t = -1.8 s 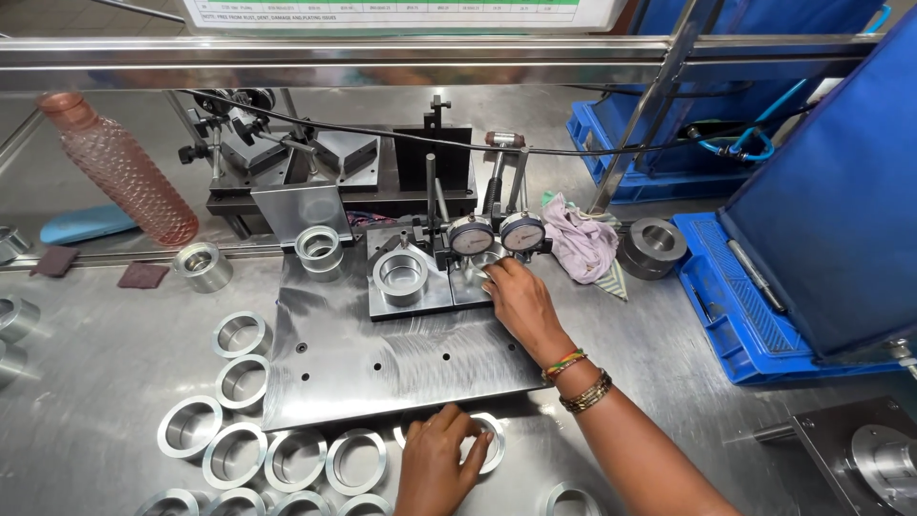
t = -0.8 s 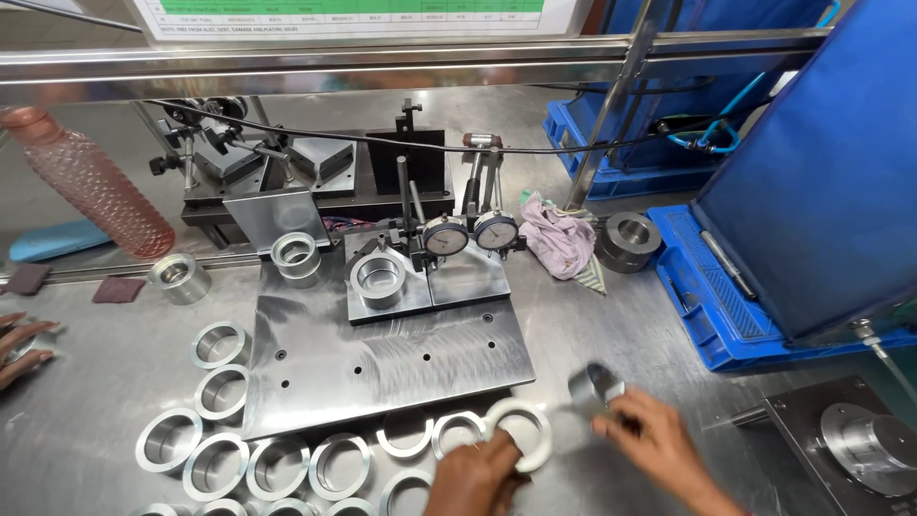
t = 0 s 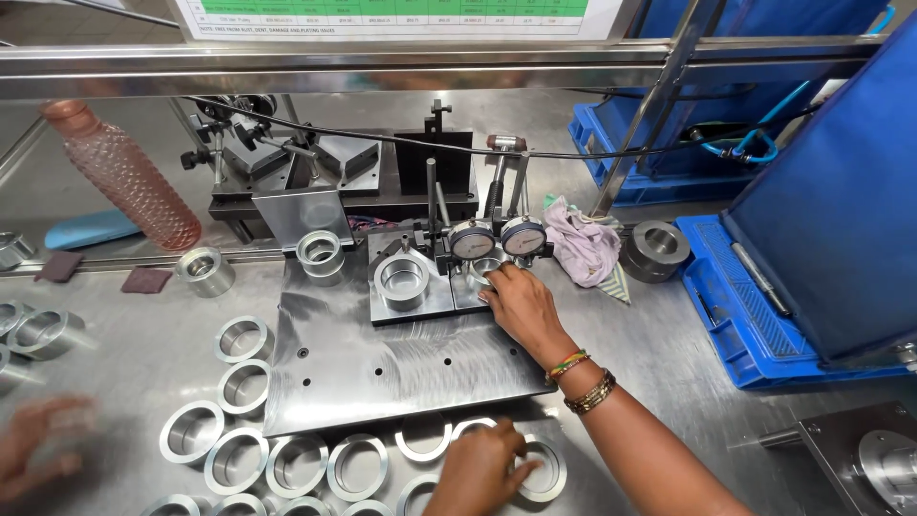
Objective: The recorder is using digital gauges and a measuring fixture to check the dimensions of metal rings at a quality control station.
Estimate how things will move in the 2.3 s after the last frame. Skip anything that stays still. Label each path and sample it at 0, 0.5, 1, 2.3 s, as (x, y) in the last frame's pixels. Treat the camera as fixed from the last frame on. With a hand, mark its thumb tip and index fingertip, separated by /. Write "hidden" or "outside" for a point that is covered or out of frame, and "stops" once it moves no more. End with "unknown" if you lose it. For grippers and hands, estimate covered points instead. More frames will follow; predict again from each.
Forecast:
shiny steel ring: (537, 470) (528, 434) stops
shiny steel ring: (487, 272) (493, 244) (467, 360) hidden
shiny steel ring: hidden hidden (524, 484) (458, 267)
left hand: (537, 466)/(517, 459) (509, 283)/(501, 248) (461, 388)/(446, 364) (515, 493)/(498, 449)
right hand: (483, 295)/(488, 279) (547, 440)/(524, 435) (542, 491)/(552, 505) (452, 290)/(465, 280)

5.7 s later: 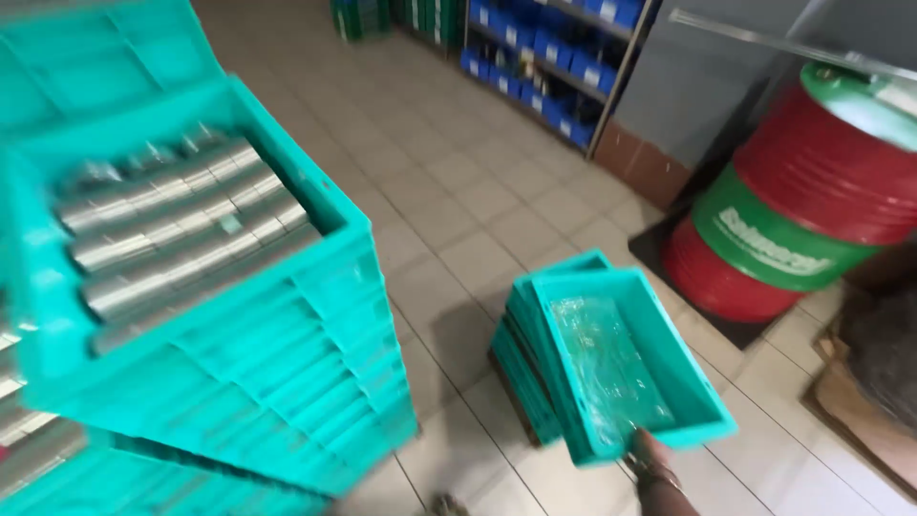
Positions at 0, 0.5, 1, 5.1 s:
empty teal crate with plastic liner: (628, 361) (584, 332) (527, 295) hidden

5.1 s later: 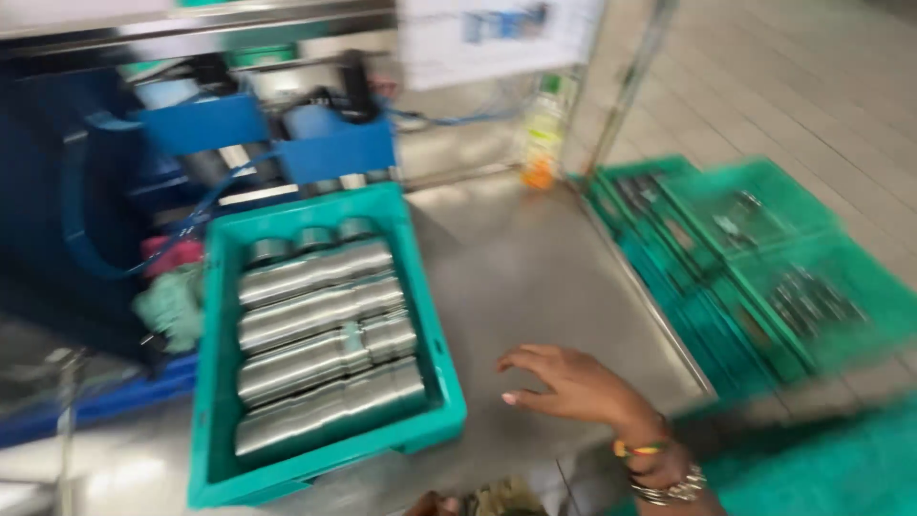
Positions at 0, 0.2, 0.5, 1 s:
teal crate of rings with pink tag: hidden outside outside (900, 509)
right hand: (508, 398)/(502, 367) (658, 466)/(659, 422) outside outside

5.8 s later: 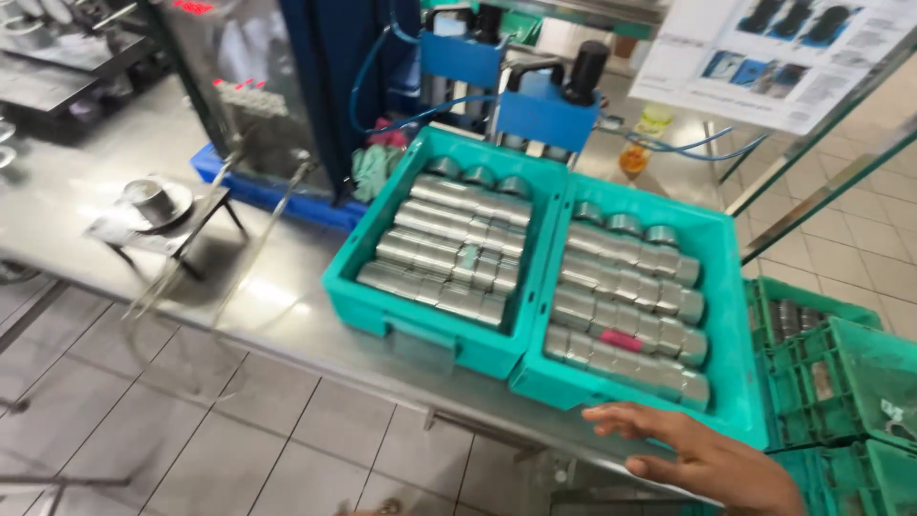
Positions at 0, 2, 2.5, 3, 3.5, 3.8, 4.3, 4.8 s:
shiny steel ring: hidden hidden hidden hidden (385, 280) (188, 239) (212, 259) (219, 266)
right hand: (624, 433)/(595, 400) (417, 204)/(418, 187) (465, 190)/(472, 189) (581, 357)/(605, 390) (441, 293)/(442, 284) (200, 269)/(222, 267) (324, 261)/(331, 264) (567, 385)/(604, 425)

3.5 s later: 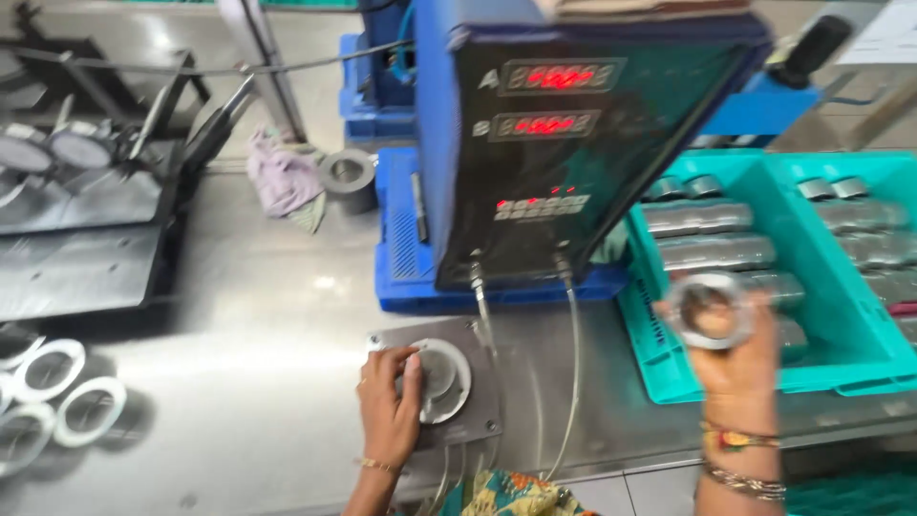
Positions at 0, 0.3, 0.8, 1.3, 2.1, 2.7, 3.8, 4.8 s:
shiny steel ring: (709, 311) (396, 378) (405, 377) (428, 383) (413, 379) (244, 399) (142, 331) (142, 331)
shiny steel ring: hidden hidden hidden (760, 339) (634, 328) (240, 443) (380, 374) (194, 448)
shiny steel ring: hidden hidden hidden hidden hidden hidden (761, 328) (368, 384)
left hand: (415, 361)/(415, 350) (385, 361)/(396, 356) (459, 398)/(406, 343) (454, 406)/(421, 335) (447, 405)/(424, 346) (298, 395)/(256, 399) (427, 410)/(410, 338) (307, 427)/(260, 407)
right hand: (744, 294)/(709, 280) (413, 393)/(442, 378) (549, 312)/(553, 311) (742, 311)/(780, 330) (645, 317)/(646, 287) (362, 407)/(379, 382) (742, 303)/(777, 315) (364, 410)/(383, 388)

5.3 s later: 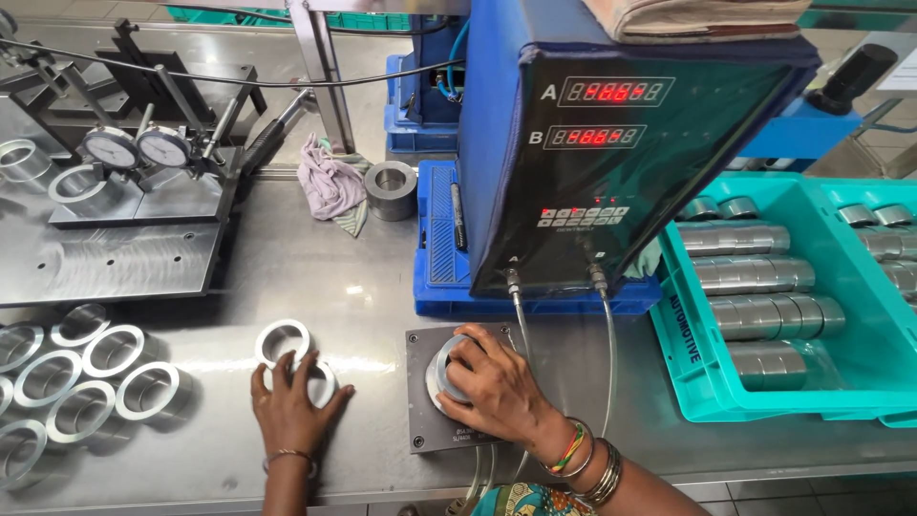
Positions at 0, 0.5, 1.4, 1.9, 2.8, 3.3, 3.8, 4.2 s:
shiny steel ring: (311, 383) (325, 348) stops
shiny steel ring: (458, 368) (493, 369) (495, 362) (405, 316) (332, 317) stops
shiny steel ring: hidden hidden (838, 325) (520, 348) (483, 369) (487, 370) (483, 366) (356, 359)
shiny steel ring: hidden hidden hidden hidden (787, 365) (792, 347) (684, 329) (483, 363)
left hand: (351, 389)/(313, 356) (514, 399)/(483, 332) (510, 401)/(489, 330) (440, 335)/(404, 320) (412, 325)/(380, 304) (506, 414)/(500, 344) (510, 398)/(489, 338) (395, 369)/(358, 348)
right hand: (441, 397)/(459, 378) (755, 324)/(784, 321) (824, 312)/(843, 305) (511, 368)/(527, 345) (766, 343)/(802, 348) (775, 345)/(802, 347) (688, 330)/(675, 307) (469, 390)/(486, 366)

